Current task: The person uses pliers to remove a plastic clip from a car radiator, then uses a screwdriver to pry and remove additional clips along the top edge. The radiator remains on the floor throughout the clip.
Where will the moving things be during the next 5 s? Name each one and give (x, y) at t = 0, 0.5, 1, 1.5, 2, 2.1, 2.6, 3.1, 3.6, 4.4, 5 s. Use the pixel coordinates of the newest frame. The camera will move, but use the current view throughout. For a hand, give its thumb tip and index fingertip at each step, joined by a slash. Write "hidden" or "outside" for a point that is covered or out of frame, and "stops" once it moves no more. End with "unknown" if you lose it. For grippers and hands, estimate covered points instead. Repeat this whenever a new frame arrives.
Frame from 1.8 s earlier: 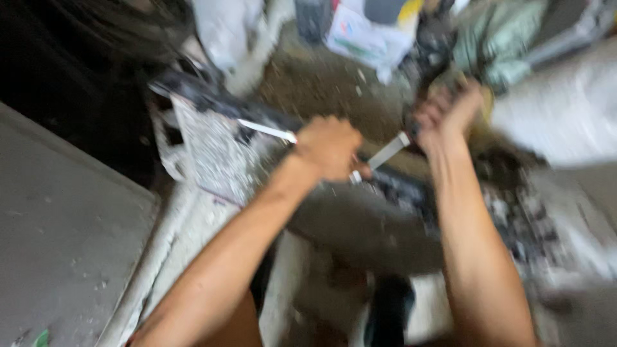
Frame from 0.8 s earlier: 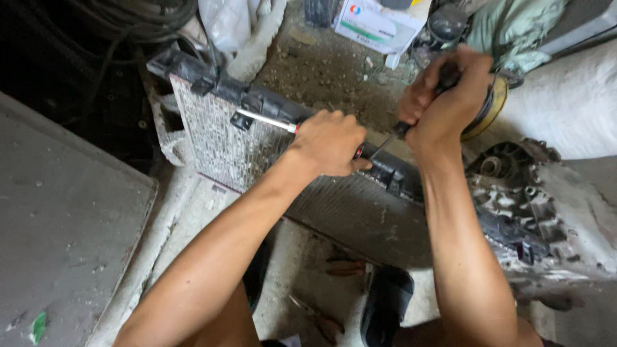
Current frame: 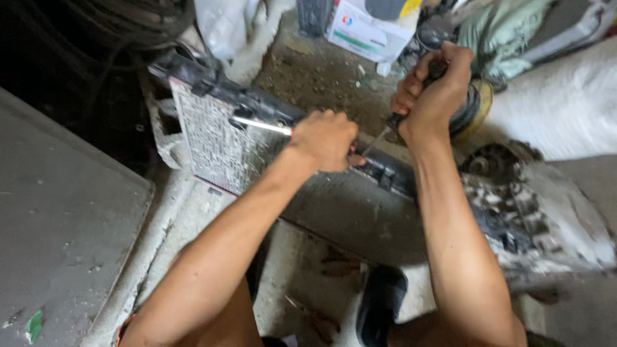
black-handled screwdriver with thin shaft: (398, 118) (403, 126) (401, 120) (395, 122) (392, 119) (390, 119) (390, 121) (385, 120) (388, 107) (379, 121) (381, 122)
red and black screwdriver with metal end cap: (294, 133) (294, 134) (289, 137) (344, 80) (346, 153) (350, 156) (357, 161) (351, 171) (378, 144) (356, 99) (362, 103)
left hand: (360, 165)/(344, 140) (359, 168)/(344, 145) (365, 165)/(340, 139) (399, 56)/(373, 84) (380, 118)/(362, 149) (384, 126)/(363, 154) (400, 159)/(366, 166) (383, 149)/(362, 166) (401, 118)/(383, 135) (382, 59)/(372, 79) (392, 58)/(393, 77)
right hand: (456, 44)/(429, 78) (467, 62)/(436, 94) (456, 51)/(435, 84) (451, 49)/(429, 83) (446, 50)/(421, 84) (443, 49)/(420, 83) (443, 49)/(419, 82) (435, 51)/(413, 82) (420, 53)/(399, 78) (425, 52)/(405, 79) (429, 51)/(409, 78)

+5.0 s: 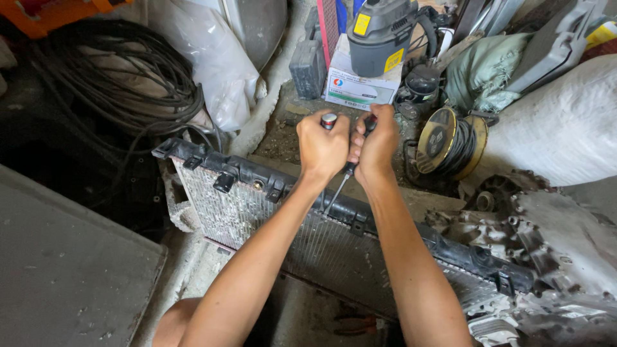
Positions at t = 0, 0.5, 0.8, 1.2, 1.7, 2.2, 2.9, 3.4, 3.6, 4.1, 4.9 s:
red and black screwdriver with metal end cap: (326, 154) (329, 153) (314, 154) (293, 188) (309, 200) (315, 177) (330, 158) (331, 158) (332, 160) (333, 160) (293, 216)
left hand: (343, 115)/(348, 129) (345, 120)/(350, 133) (331, 112)/(323, 114) (312, 157)/(302, 177) (327, 177)/(317, 194) (332, 149)/(320, 168) (346, 120)/(353, 131) (348, 115)/(355, 130) (349, 115)/(357, 129) (350, 112)/(357, 130) (314, 183)/(309, 198)

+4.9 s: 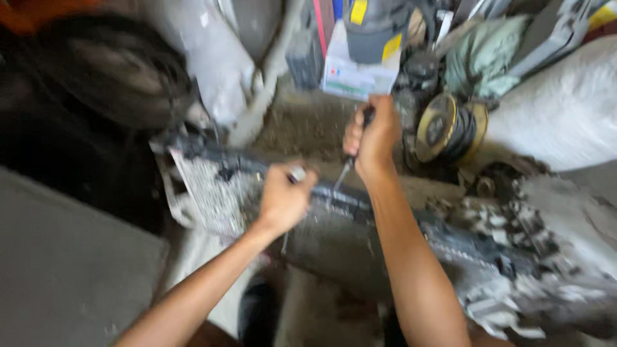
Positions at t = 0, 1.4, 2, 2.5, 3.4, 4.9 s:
red and black screwdriver with metal end cap: (291, 204) (307, 313) stops
left hand: (312, 171)/(307, 186) (340, 199)/(315, 183) (340, 195)/(305, 194) (337, 198)/(311, 184) (340, 194)/(315, 180) (343, 199)/(315, 182)
right hand: (380, 93)/(367, 120) (365, 91)/(357, 118) (381, 85)/(377, 108) (373, 97)/(361, 125) (366, 87)/(359, 117) (369, 88)/(367, 116)

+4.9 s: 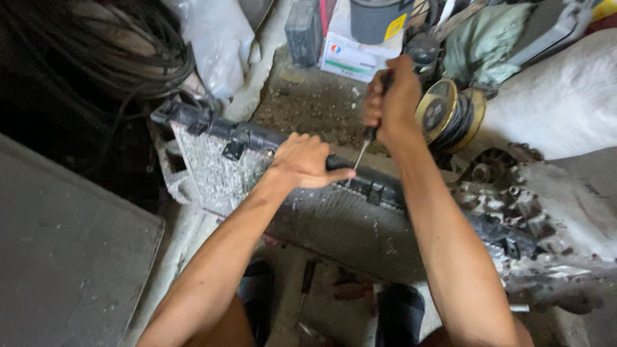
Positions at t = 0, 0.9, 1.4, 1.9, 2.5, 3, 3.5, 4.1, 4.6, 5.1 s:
black-handled screwdriver with thin shaft: (370, 132) (377, 133) (388, 154) (381, 163) (341, 188) (360, 149) (357, 138) (343, 170) (337, 179) (352, 157)
left hand: (355, 177)/(323, 159) (355, 179)/(324, 159) (338, 162)/(314, 147) (333, 174)/(307, 159) (329, 195)/(301, 162) (340, 180)/(300, 162) (342, 175)/(302, 162) (333, 192)/(297, 169) (330, 202)/(299, 168) (337, 192)/(294, 176)
right hand: (393, 60)/(388, 91) (399, 61)/(394, 93) (431, 91)/(411, 124) (433, 104)/(409, 142) (351, 163)/(342, 180) (401, 85)/(381, 115) (395, 69)/(381, 98) (378, 114)/(359, 142) (358, 145)/(342, 172) (404, 93)/(372, 123)

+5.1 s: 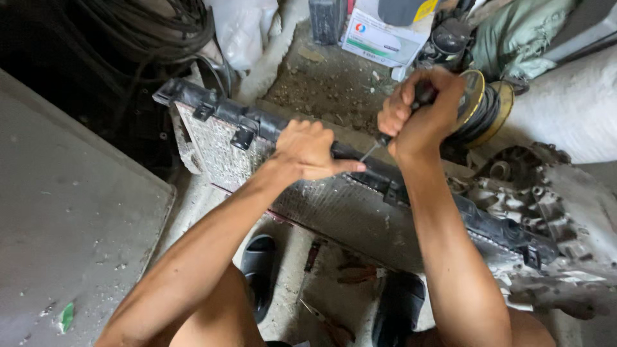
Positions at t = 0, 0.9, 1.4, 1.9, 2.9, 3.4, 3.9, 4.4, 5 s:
black-handled screwdriver with thin shaft: (387, 136) (382, 136) (378, 141) (376, 135) (379, 123) (397, 129) (370, 152) (365, 140) (377, 148)
left hand: (362, 173)/(316, 152) (363, 166)/(329, 135) (345, 161)/(325, 141) (347, 134)/(321, 147) (341, 129)/(326, 135) (341, 134)/(323, 134) stops
right hand: (456, 69)/(413, 101) (436, 64)/(407, 95) (430, 73)/(402, 106) (427, 64)/(397, 88) (440, 45)/(405, 83) (455, 59)/(426, 88) (419, 104)/(387, 135) (413, 82)/(383, 111) (447, 98)/(415, 129)

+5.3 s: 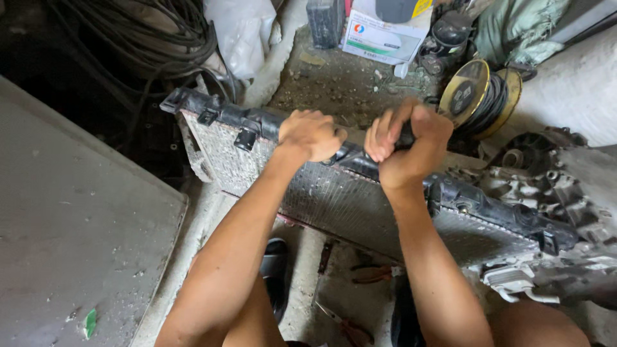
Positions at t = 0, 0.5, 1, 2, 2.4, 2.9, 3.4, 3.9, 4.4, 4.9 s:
black-handled screwdriver with thin shaft: (378, 147) (386, 153) (390, 158) (375, 130) (366, 144) (365, 130) (359, 137) (372, 146) (365, 152) (380, 129)
left hand: (343, 132)/(325, 139) (342, 131)/(322, 136) (343, 131)/(321, 138) (342, 132)/(325, 139) (345, 132)/(326, 140) (346, 134)/(325, 141) (351, 135)/(329, 135) (353, 140)/(345, 136) (353, 142)/(327, 144) (353, 142)/(321, 150)
right hand: (429, 105)/(401, 138) (447, 119)/(418, 150) (460, 129)/(431, 159) (422, 62)/(397, 98) (393, 101)/(378, 134) (399, 62)/(382, 99) (378, 74)/(366, 94) (393, 98)/(379, 136) (391, 108)/(373, 144) (425, 50)/(408, 86)

